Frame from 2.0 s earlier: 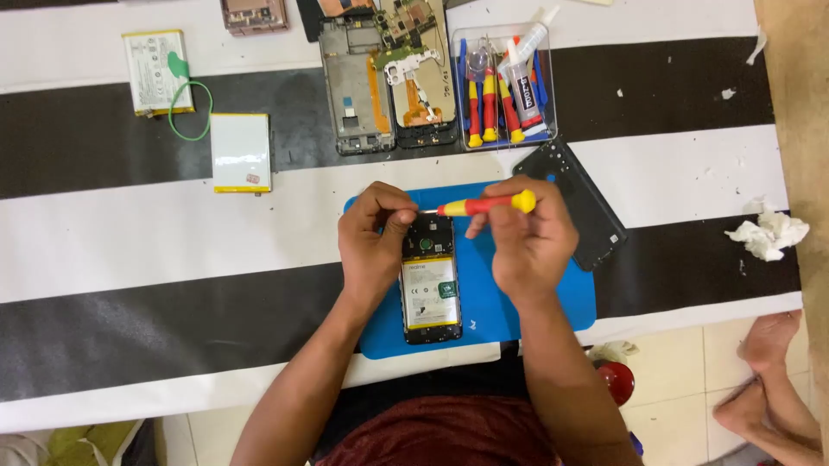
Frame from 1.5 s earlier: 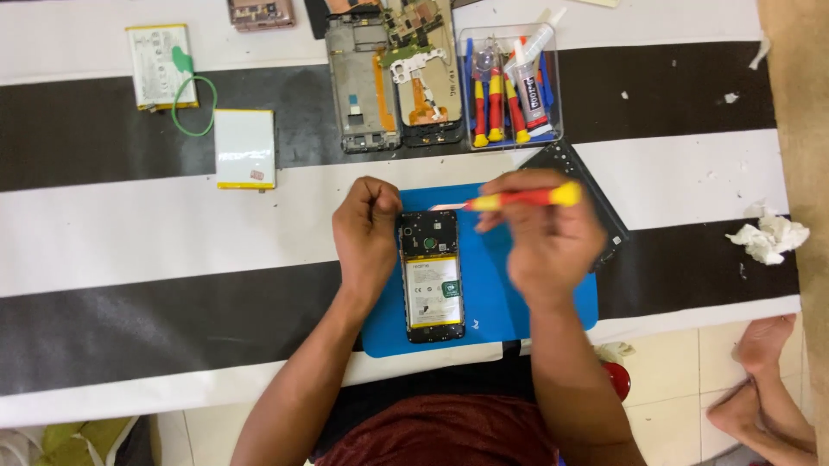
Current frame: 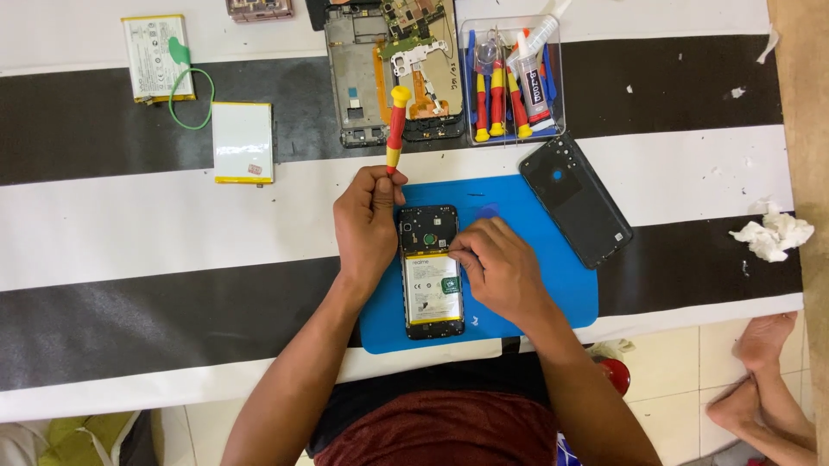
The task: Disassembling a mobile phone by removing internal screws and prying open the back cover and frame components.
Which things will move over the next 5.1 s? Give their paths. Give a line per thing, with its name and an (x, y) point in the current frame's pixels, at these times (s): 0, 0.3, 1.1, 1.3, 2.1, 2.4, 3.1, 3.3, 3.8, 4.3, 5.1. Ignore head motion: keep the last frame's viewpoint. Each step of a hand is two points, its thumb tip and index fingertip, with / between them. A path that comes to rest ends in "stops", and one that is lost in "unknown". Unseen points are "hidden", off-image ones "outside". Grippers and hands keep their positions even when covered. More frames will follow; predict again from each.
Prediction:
red and yellow precision screwdriver: (395, 133) (396, 134) (412, 144) (435, 154) (432, 148) (435, 150) (437, 150) (437, 149) (471, 191) (511, 205) (484, 234)
left hand: (382, 175)/(404, 181) (383, 175)/(404, 181) (389, 183)/(409, 190) (404, 188)/(419, 195) (402, 184)/(419, 193) (404, 187)/(421, 195) (405, 186)/(421, 195) (406, 186)/(420, 195) (428, 206)/(438, 210) (436, 259)/(452, 251) (453, 349)/(445, 296)
right hand: (453, 248)/(455, 252) (462, 270)/(443, 278) (455, 281)/(454, 290) (460, 278)/(457, 289) (450, 282)/(466, 286) (455, 277)/(464, 291) (459, 259)/(457, 249) (451, 264)/(449, 261) (466, 244)/(503, 185) (487, 225)/(554, 175) (468, 244)/(513, 204)

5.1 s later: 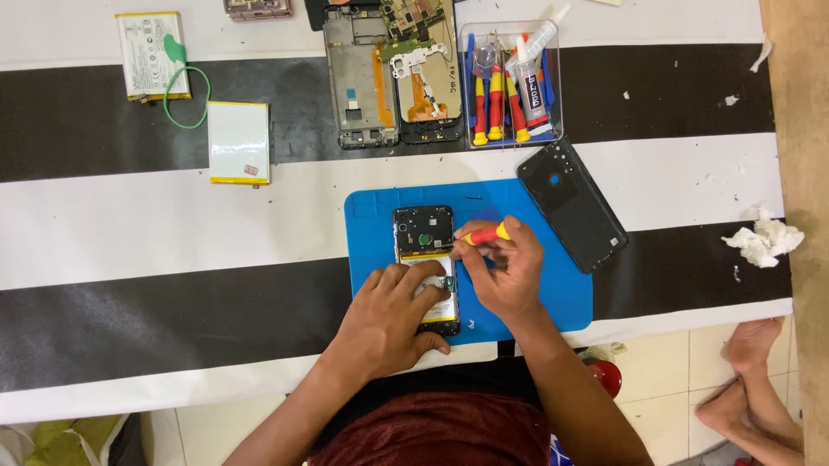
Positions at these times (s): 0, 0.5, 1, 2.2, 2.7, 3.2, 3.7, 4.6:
red and yellow precision screwdriver: (481, 237) (468, 245) (452, 229) (474, 207) (468, 207) (470, 208) (490, 199) (490, 212)
left hand: (449, 352)/(441, 299) (438, 349)/(442, 300) (441, 323)/(448, 287) (401, 180)/(413, 159) stops
right hand: (464, 247)/(510, 208) (456, 250)/(479, 224) (436, 246)/(447, 211) (457, 217)/(492, 186) (472, 214)/(482, 174) (456, 222)/(489, 171) (473, 211)/(511, 170) (469, 214)/(507, 186)

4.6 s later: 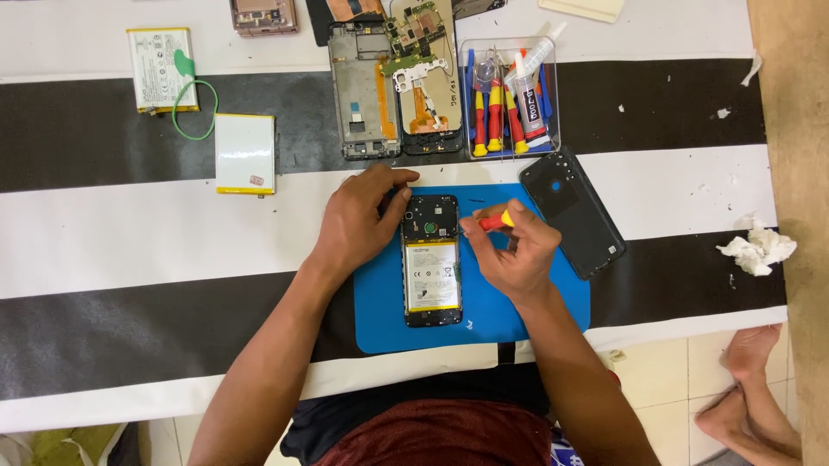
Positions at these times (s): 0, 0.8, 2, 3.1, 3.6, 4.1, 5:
red and yellow precision screwdriver: (491, 223) (486, 222) (486, 221) (482, 228) (468, 228) stops
right hand: (471, 224)/(508, 198) (479, 231)/(502, 203) (482, 225)/(503, 203) (475, 231)/(491, 217) (456, 238)/(488, 209) (444, 237)/(479, 211) (443, 235)/(480, 207)

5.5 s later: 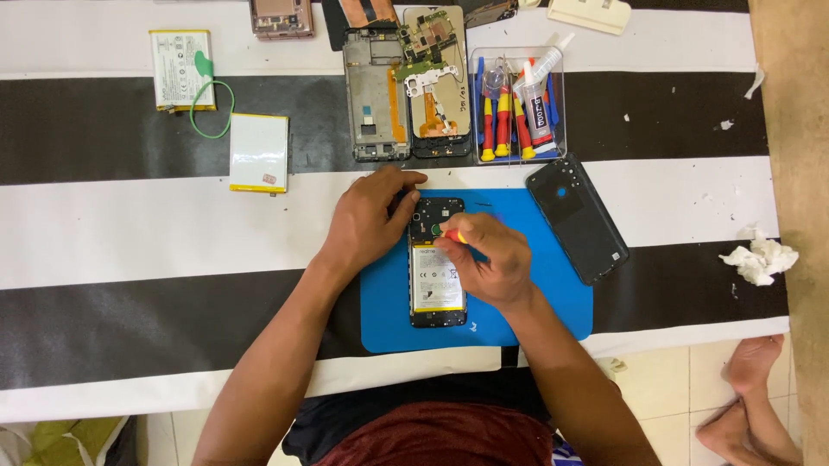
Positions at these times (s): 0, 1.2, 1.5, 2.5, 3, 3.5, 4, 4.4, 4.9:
red and yellow precision screwdriver: (453, 236) (458, 241) (456, 241) (444, 224) (436, 232) (422, 240) (426, 232) stops
left hand: (414, 193)/(423, 178) (414, 193)/(423, 178) (413, 193)/(424, 179) (414, 193)/(422, 179) (414, 193)/(422, 178) (414, 193)/(422, 178) (415, 194)/(427, 178) (427, 248)/(416, 223) (366, 172)/(385, 178)
right hand: (443, 240)/(458, 219) (450, 246)/(468, 236) (443, 253)/(467, 233) (436, 230)/(460, 204) (422, 233)/(445, 218) (410, 247)/(422, 230) (425, 230)/(423, 222) (408, 255)/(408, 220) (404, 255)/(415, 219)

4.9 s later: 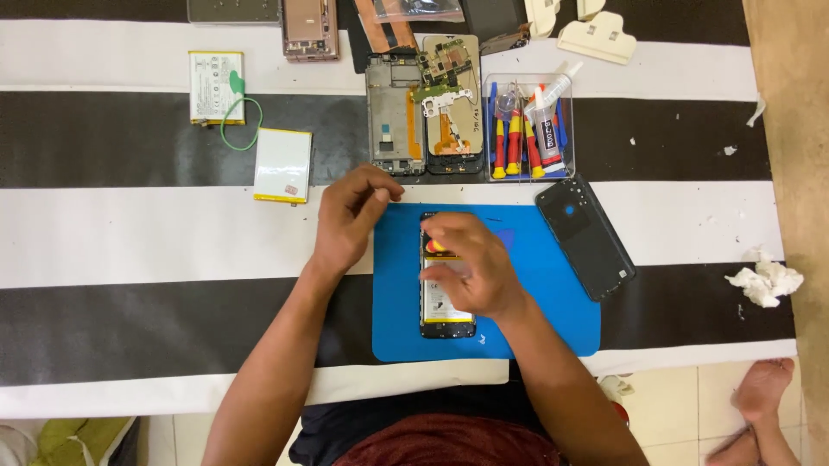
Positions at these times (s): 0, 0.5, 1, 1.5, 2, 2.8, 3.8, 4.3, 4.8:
red and yellow precision screwdriver: (434, 245) (468, 213) (456, 219) (461, 216) (467, 216) (457, 224) (515, 200) (511, 206) (510, 208)
left hand: (383, 186)/(401, 192) (418, 206)/(425, 198) stops
right hand: (417, 265)/(430, 231) (465, 218)/(482, 190) (449, 219)/(462, 205) (457, 219)/(468, 198) (456, 218)/(479, 196) (461, 224)/(457, 209) (500, 204)/(543, 178) (493, 209)/(531, 186) (493, 210)/(530, 190)

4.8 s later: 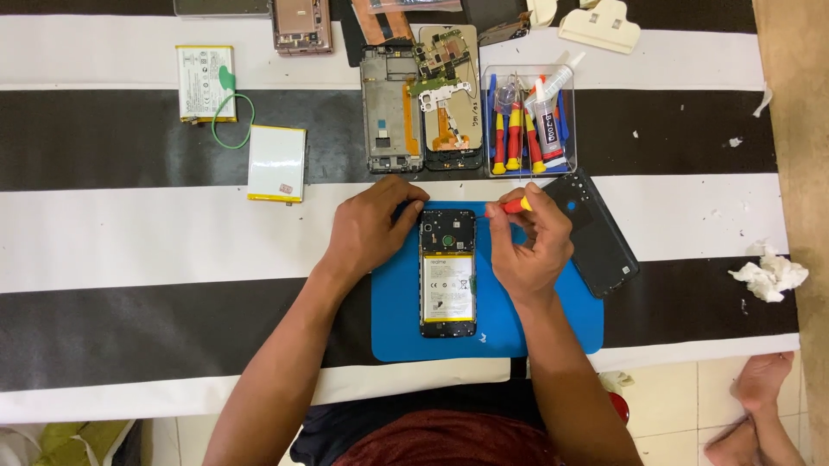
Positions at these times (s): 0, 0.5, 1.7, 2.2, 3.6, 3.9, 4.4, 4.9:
red and yellow precision screwdriver: (512, 206) (513, 208) (485, 214) (492, 212) (477, 205) (484, 206) (484, 197) (488, 190)
right hand: (494, 208)/(533, 187) (492, 203)/(542, 189) (484, 215)/(501, 196) (491, 213)/(511, 195) (465, 212)/(485, 180) (484, 201)/(492, 181) (478, 204)/(503, 172) (478, 199)/(504, 162)

